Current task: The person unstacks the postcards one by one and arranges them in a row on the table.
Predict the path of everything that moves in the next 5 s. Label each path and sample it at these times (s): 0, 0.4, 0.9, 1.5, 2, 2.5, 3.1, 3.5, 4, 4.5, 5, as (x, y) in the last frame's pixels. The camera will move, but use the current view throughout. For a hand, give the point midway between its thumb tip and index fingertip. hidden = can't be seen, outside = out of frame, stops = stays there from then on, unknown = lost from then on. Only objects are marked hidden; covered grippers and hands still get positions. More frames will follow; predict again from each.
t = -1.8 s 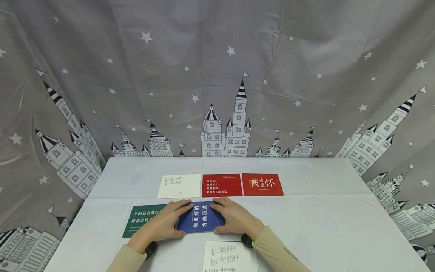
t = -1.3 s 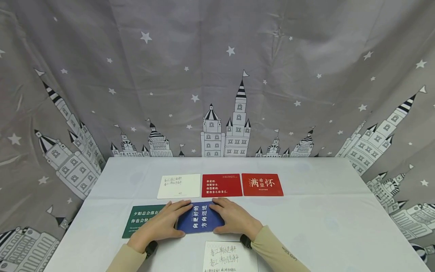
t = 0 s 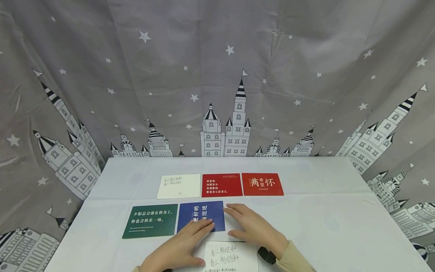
white postcard with several lines of handwriting: (230, 258) (230, 258) (230, 258) (230, 260) (231, 260) (231, 260) (235, 253) (241, 245) (245, 238) (250, 230) (251, 224)
left hand: (203, 243) (213, 257) (214, 262) (214, 263) (214, 263) (216, 262) (222, 256) (220, 245) (224, 239) (229, 231) (230, 225)
right hand: (218, 220) (223, 231) (226, 251) (226, 265) (226, 266) (228, 264) (235, 258) (243, 246) (247, 240) (252, 231) (253, 225)

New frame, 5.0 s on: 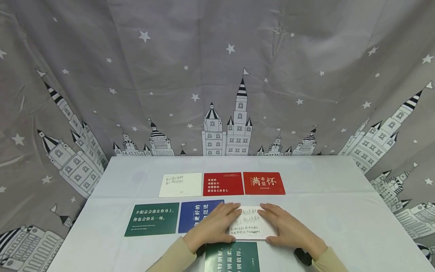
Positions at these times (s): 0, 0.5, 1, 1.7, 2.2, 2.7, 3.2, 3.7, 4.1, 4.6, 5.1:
white postcard with several lines of handwriting: (252, 223) (252, 218) (251, 214) stops
left hand: (231, 224) (230, 219) (229, 214) (229, 213) (228, 214) (218, 213) (212, 223) (217, 248) (216, 262) stops
right hand: (254, 224) (252, 219) (251, 214) (251, 213) (250, 214) (250, 214) (246, 222) (237, 245) (231, 263) (228, 266) (228, 265)

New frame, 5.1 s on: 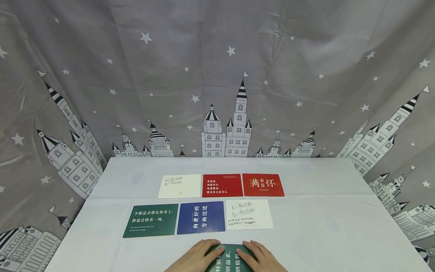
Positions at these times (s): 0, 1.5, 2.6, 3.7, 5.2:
green postcard with three columns of text: (231, 261) (246, 249) (262, 235) (277, 225) (289, 214)
left hand: (218, 266) (231, 251) (242, 236) (260, 226) (272, 216)
right hand: (227, 267) (244, 252) (261, 236) (278, 226) (289, 215)

